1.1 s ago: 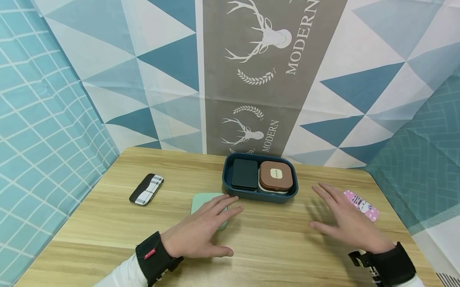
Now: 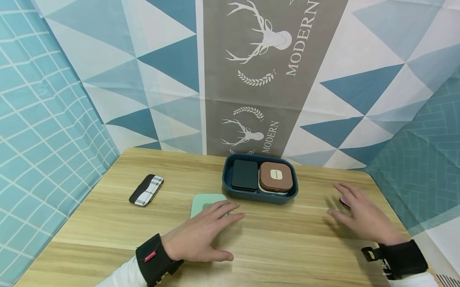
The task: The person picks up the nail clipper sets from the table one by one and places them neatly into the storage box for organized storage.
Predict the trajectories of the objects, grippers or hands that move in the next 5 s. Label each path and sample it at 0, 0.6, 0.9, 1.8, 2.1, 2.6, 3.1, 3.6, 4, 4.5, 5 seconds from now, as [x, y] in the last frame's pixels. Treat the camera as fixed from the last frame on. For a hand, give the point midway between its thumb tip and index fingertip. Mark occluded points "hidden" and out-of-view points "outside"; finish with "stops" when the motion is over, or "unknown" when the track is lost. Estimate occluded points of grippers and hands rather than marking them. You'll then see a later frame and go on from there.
pink cartoon nail clipper case: [346, 201] [346, 201] [346, 201] [346, 201] [357, 205] [356, 205] [356, 204] [352, 194] [338, 181] [320, 171] [304, 167]
right hand: [330, 200] [342, 198] [346, 199] [352, 206] [352, 206] [352, 206] [351, 203] [347, 192] [334, 181] [316, 171] [301, 166]

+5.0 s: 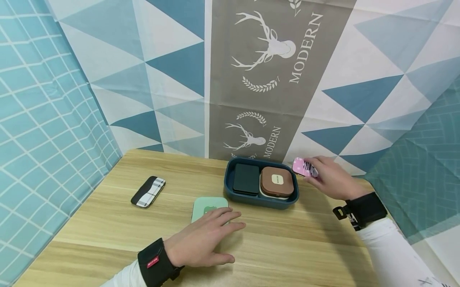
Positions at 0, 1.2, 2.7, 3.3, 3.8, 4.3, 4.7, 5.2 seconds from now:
pink cartoon nail clipper case: [309, 169] [279, 167] stops
right hand: [302, 170] [273, 169] [270, 171] [269, 172] [271, 172] [272, 172] [275, 174] [280, 184]

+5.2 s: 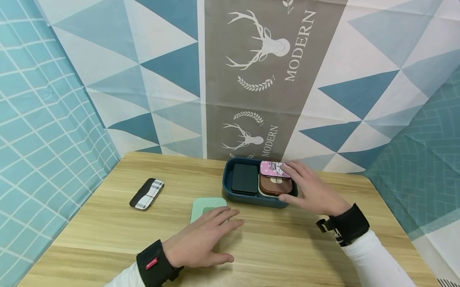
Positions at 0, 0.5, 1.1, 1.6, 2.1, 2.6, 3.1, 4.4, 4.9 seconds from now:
right hand: [278, 183] [280, 196] [281, 214] [280, 224] [277, 230] [273, 235] [274, 235] [278, 232] [278, 232]

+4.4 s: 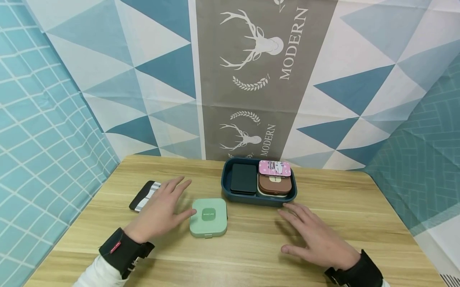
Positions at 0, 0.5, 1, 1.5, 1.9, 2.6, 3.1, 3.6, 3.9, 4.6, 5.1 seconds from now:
dark brown and white plaid nail clipper case: [145, 195] [145, 195] [145, 195] [151, 191] [151, 191] [152, 190] [155, 189] [159, 184] [164, 181] [178, 174] [195, 170]
left hand: [187, 196] [166, 190] [150, 191] [143, 197] [143, 198] [144, 198] [147, 194] [155, 186] [159, 183] [173, 176] [191, 171]

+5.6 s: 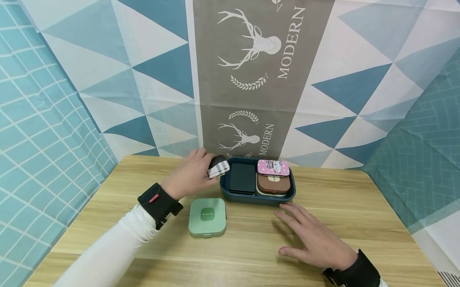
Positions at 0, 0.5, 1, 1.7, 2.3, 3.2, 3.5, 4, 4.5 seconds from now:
dark brown and white plaid nail clipper case: [213, 168] [231, 168] [240, 169] [255, 169] [267, 171] [280, 176] [280, 179] [280, 181] [280, 183]
left hand: [210, 170] [227, 169] [236, 170] [253, 170] [264, 172] [277, 178] [278, 182] stops

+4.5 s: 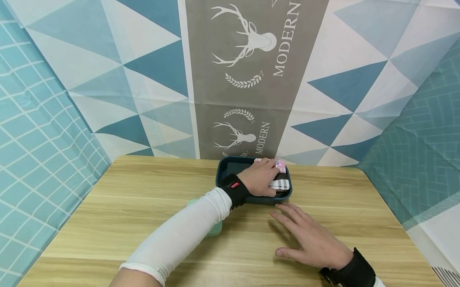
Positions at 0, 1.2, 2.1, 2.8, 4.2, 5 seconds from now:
left hand: [274, 183] [276, 184] [273, 181] [257, 178] [216, 195] [206, 212]

